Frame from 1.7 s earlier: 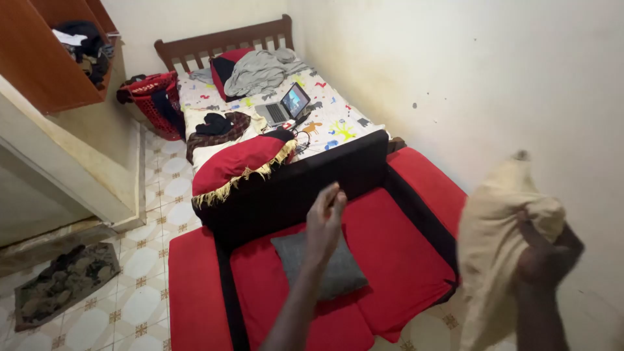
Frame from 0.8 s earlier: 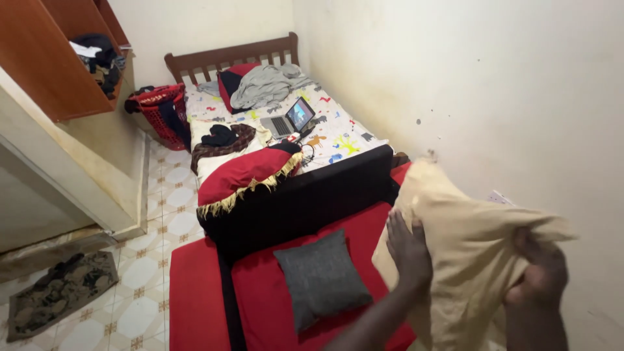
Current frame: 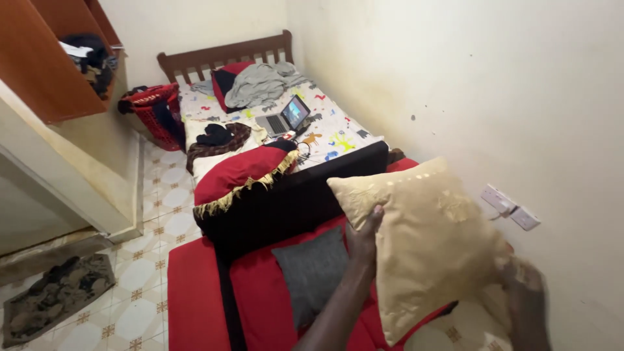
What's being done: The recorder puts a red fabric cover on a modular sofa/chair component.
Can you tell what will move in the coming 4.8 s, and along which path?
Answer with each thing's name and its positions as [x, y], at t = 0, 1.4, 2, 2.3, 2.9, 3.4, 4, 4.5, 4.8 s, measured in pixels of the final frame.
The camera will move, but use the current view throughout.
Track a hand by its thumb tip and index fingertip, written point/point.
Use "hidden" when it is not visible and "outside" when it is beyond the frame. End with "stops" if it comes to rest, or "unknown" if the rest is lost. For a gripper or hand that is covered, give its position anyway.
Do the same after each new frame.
beige throw pillow: [429, 244] [406, 257] [392, 261] [374, 254] [386, 259] [380, 265] [384, 270] [384, 265] [399, 266]
left hand: [380, 208]/[381, 200] [415, 229]/[389, 214] [388, 225]/[365, 215] [389, 222]/[356, 214] [412, 238]/[385, 226] [395, 226]/[369, 221] [396, 236]/[371, 228] [403, 229]/[370, 217] [423, 241]/[401, 226]
right hand: [503, 262]/[499, 265] [478, 227]/[457, 219] [480, 218]/[461, 209] [494, 250]/[490, 244] [436, 229]/[423, 223] [432, 224]/[415, 217] [464, 231]/[450, 222] [440, 219]/[435, 209] [397, 222]/[421, 195]

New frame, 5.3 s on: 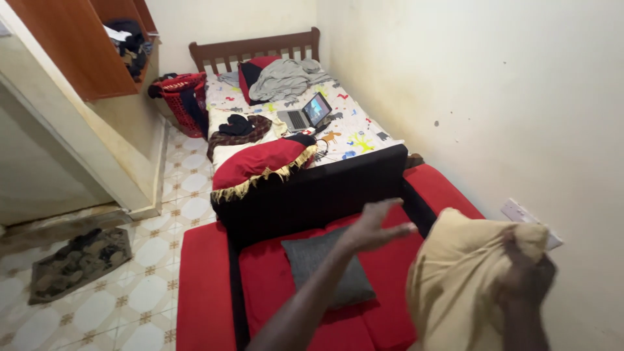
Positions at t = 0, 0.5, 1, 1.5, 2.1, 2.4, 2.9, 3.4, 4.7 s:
beige throw pillow: [470, 281] [462, 270] [471, 270] [495, 270] [497, 276] [472, 277] [469, 277] [487, 277] [451, 266]
left hand: [412, 230]/[398, 199] [440, 218]/[436, 193] [389, 191]/[390, 196] [362, 177]/[359, 173] [392, 183]/[387, 175] [451, 255]/[455, 229] [459, 237]/[445, 210] [426, 202]/[415, 177] [453, 243]/[432, 209]
right hand: [495, 229]/[498, 226] [532, 227]/[525, 223] [508, 228]/[513, 225] [543, 233]/[548, 230] [555, 240]/[558, 234] [536, 243]/[532, 237] [502, 227]/[508, 223] [535, 228]/[543, 225] [544, 258]/[515, 235]

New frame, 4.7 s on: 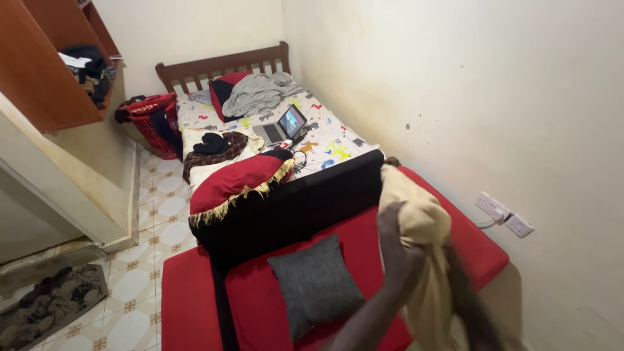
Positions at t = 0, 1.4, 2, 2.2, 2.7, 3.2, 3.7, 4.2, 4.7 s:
beige throw pillow: [423, 255] [410, 264] [406, 264] [402, 263] [400, 263] [399, 266] [405, 269] [446, 265] [439, 253]
left hand: [423, 234]/[400, 204] [406, 246]/[395, 215] [407, 249]/[392, 216] [401, 245]/[389, 216] [394, 245]/[384, 217] [395, 247]/[383, 217] [421, 251]/[409, 215] [371, 210]/[345, 184] [395, 224]/[385, 213]
right hand: [504, 238]/[479, 220] [503, 219]/[485, 207] [489, 229]/[482, 213] [446, 233]/[419, 235] [443, 225]/[419, 217] [455, 219]/[429, 213] [423, 236]/[416, 237] [483, 216]/[473, 221] [487, 218]/[476, 209]

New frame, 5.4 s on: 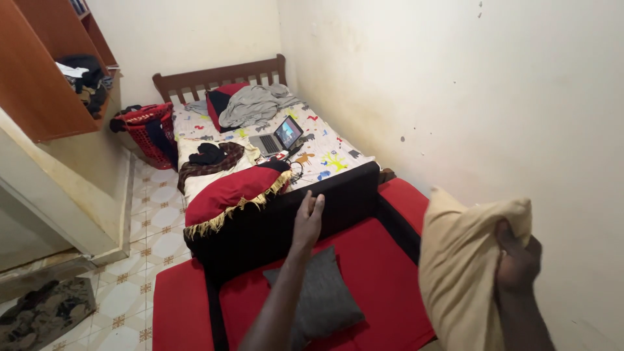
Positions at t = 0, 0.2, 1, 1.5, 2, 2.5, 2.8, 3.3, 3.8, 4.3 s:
beige throw pillow: [468, 271] [422, 268] [466, 271] [448, 274] [469, 275] [450, 285] [447, 287] [479, 279] [441, 280] [440, 281]
left hand: [321, 197]/[310, 191] [382, 211]/[375, 202] [298, 175]/[310, 173] [432, 247]/[422, 220] [397, 224]/[400, 215] [414, 238]/[404, 222] [422, 240]/[425, 229] [375, 208]/[373, 198] [461, 276]/[420, 218] [416, 238]/[419, 220]
right hand: [507, 221]/[494, 218] [476, 216]/[463, 208] [495, 204]/[487, 204] [486, 202]/[477, 198] [521, 218]/[509, 217] [499, 229]/[487, 221] [472, 229]/[469, 220] [511, 219]/[505, 218] [452, 229]/[452, 217] [455, 250]/[465, 218]

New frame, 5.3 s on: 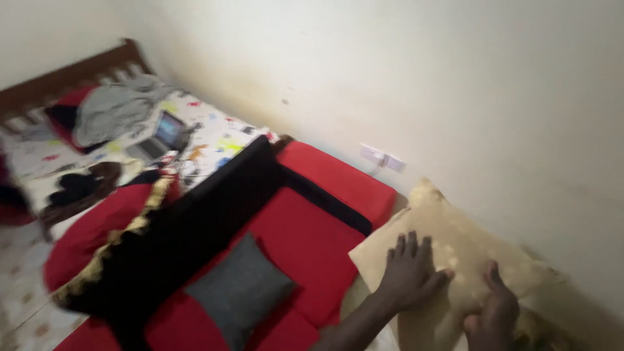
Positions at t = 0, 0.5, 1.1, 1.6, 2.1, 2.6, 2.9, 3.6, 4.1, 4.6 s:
beige throw pillow: [453, 265] outside outside outside outside stops
grey square throw pillow: [242, 289] [242, 289] [242, 289] [242, 289] [242, 289] [242, 289] [242, 289] [239, 307] [214, 318] [268, 231]
left hand: [445, 270]/[418, 230] outside outside outside [507, 282]/[491, 262] [322, 297]/[309, 285] [261, 327]/[248, 317] [240, 332]/[217, 325] [229, 335]/[209, 340] [232, 268]/[241, 271]
right hand: [494, 263]/[479, 260] outside outside outside [516, 275]/[506, 271] [330, 282]/[326, 282] [277, 313]/[277, 311] [268, 316]/[270, 311] [237, 317]/[248, 323] [284, 271]/[294, 274]

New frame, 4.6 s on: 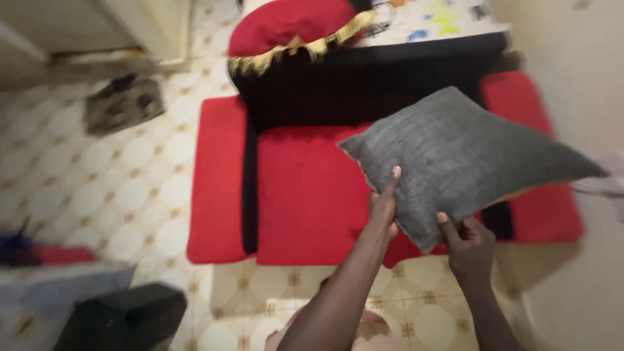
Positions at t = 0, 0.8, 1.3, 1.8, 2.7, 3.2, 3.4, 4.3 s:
grey square throw pillow: [453, 161] outside outside outside outside hidden hidden hidden
left hand: [396, 169]/[390, 172] outside outside outside outside outside/[610, 312] [561, 300]/[544, 272] [495, 255]/[475, 239]
right hand: [441, 216]/[445, 226] outside outside outside outside [615, 324]/[609, 316] [541, 270]/[528, 266] [478, 254]/[470, 253]

